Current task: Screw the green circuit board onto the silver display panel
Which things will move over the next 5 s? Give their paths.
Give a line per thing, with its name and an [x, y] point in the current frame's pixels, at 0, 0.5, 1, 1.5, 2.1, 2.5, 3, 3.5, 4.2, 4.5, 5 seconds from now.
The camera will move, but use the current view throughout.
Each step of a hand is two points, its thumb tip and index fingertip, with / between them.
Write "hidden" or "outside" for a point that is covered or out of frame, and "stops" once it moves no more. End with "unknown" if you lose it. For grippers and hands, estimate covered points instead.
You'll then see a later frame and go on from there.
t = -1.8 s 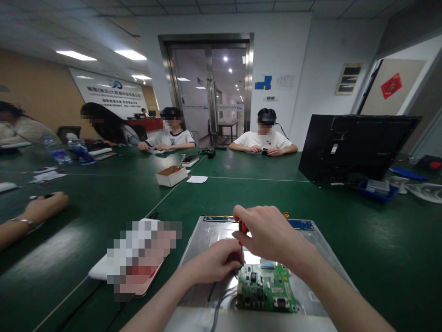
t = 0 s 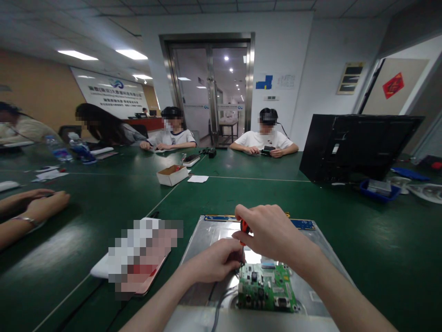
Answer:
red and black screwdriver: [244, 230] [244, 231] [244, 231] [245, 230] [249, 224] [253, 219] [253, 219] [257, 220] [256, 241] [256, 242] [252, 250]
left hand: [233, 267]/[241, 267] [235, 267]/[242, 269] [234, 267]/[241, 266] [233, 267]/[242, 266] [232, 259]/[240, 253] [233, 248]/[240, 242] [231, 249]/[234, 252] [224, 271]/[233, 275] [230, 318]/[235, 314] [236, 309]/[244, 317] [236, 302]/[244, 311]
right hand: [236, 233]/[240, 224] [234, 237]/[242, 226] [239, 234]/[239, 225] [241, 232]/[241, 225] [245, 228]/[246, 221] [248, 222]/[249, 215] [248, 223]/[250, 217] [251, 225]/[252, 217] [247, 251]/[251, 239] [246, 251]/[250, 241] [242, 264]/[244, 249]

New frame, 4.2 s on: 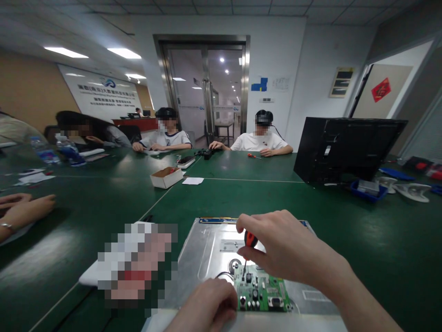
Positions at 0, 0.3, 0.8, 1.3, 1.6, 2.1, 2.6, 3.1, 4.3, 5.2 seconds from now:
red and black screwdriver: [250, 243] [250, 244] [246, 252] [240, 267] [237, 272] [238, 278] [238, 275] [237, 277] [239, 276] [241, 278]
left hand: [225, 321]/[230, 317] [231, 311]/[239, 319] [231, 305]/[239, 313] [229, 310]/[237, 313] [228, 313]/[239, 303] [226, 314]/[237, 306] [226, 311]/[238, 306] [226, 311]/[237, 305] [226, 309]/[236, 308] [226, 309]/[238, 305]
right hand: [241, 253]/[245, 241] [240, 253]/[244, 243] [236, 266]/[238, 251] [236, 276]/[230, 266] [235, 280]/[233, 274] [236, 288]/[239, 284] [235, 283]/[236, 279] [235, 286]/[236, 281] [233, 285]/[233, 276] [235, 291]/[238, 281]

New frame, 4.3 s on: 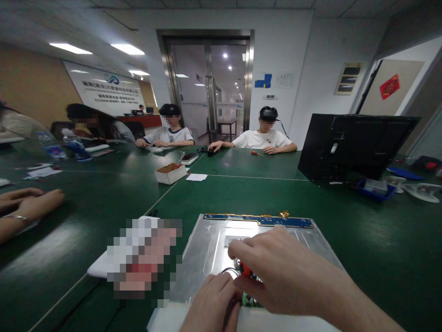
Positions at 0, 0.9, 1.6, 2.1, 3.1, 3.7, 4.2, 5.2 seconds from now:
right hand: [240, 281]/[240, 272] [242, 286]/[245, 276] [239, 295]/[243, 280] [246, 278]/[243, 273] [253, 291]/[246, 282] [239, 286]/[244, 274] [242, 280]/[241, 273] [250, 287]/[245, 277]

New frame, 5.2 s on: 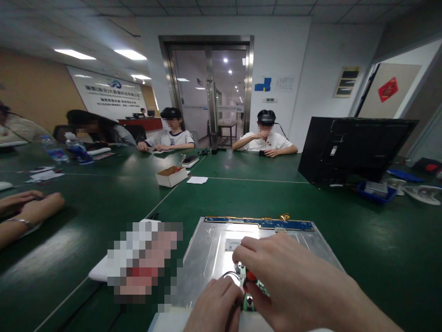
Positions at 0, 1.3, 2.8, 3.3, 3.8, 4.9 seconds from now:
right hand: [252, 291]/[246, 281] [238, 283]/[241, 274] [237, 286]/[239, 276] [244, 290]/[240, 282] [246, 295]/[244, 283] [243, 283]/[240, 276]

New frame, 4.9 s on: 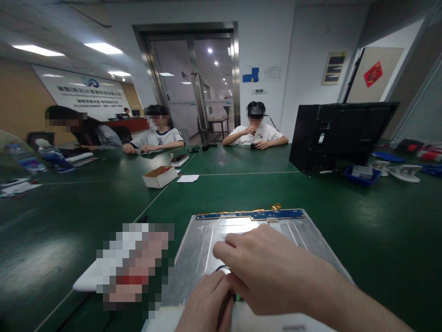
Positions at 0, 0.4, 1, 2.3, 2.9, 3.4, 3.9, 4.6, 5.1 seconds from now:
right hand: [232, 277]/[228, 271] [234, 288]/[229, 275] [228, 284]/[228, 273] [225, 282]/[225, 271] [227, 278]/[224, 269] [232, 286]/[229, 279] [231, 285]/[227, 278] [239, 287]/[233, 280] [233, 286]/[236, 276]

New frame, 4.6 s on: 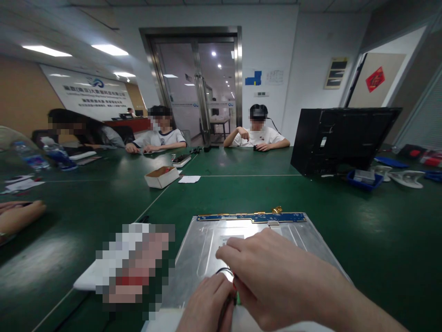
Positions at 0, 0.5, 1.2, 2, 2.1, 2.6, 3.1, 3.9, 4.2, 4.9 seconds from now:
right hand: [240, 290]/[234, 282] [235, 289]/[238, 279] [242, 286]/[237, 277] [242, 286]/[237, 280] [240, 285]/[235, 278] [238, 287]/[238, 276] [229, 286]/[237, 276] [235, 284]/[235, 275] [240, 285]/[233, 278] [232, 289]/[234, 276]

